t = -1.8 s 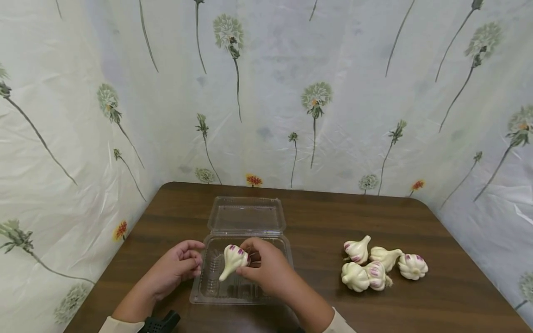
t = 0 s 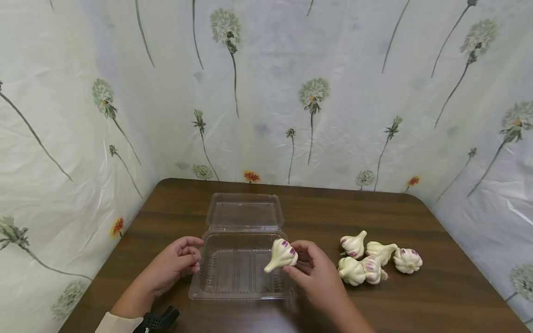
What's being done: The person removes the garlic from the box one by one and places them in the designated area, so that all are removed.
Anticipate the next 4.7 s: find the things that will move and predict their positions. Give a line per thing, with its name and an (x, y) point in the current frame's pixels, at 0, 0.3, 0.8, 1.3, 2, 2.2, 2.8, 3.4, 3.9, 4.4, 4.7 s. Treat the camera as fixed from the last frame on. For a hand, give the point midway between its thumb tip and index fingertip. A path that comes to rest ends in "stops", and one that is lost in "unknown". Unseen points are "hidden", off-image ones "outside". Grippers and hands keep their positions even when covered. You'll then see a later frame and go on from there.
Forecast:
white garlic bulb with purple streaks: (282, 253) (295, 256) (319, 256) (343, 261) (367, 264) (379, 264) (391, 264) (408, 264) (410, 271) (412, 273) (410, 276)
right hand: (296, 254) (309, 256) (331, 255) (354, 259) (379, 263) (389, 263) (403, 265) (419, 265) (422, 268) stops

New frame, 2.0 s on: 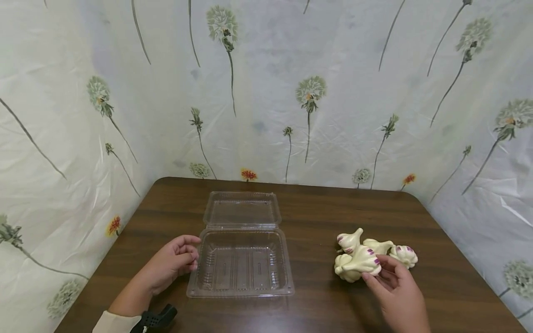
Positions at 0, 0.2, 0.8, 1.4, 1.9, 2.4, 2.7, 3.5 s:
white garlic bulb with purple streaks: (363, 261) (375, 261) (387, 261) (404, 261) (405, 268) (407, 270) (405, 273) hidden
right hand: (375, 260) (385, 260) (399, 262) (414, 261) (417, 265) stops

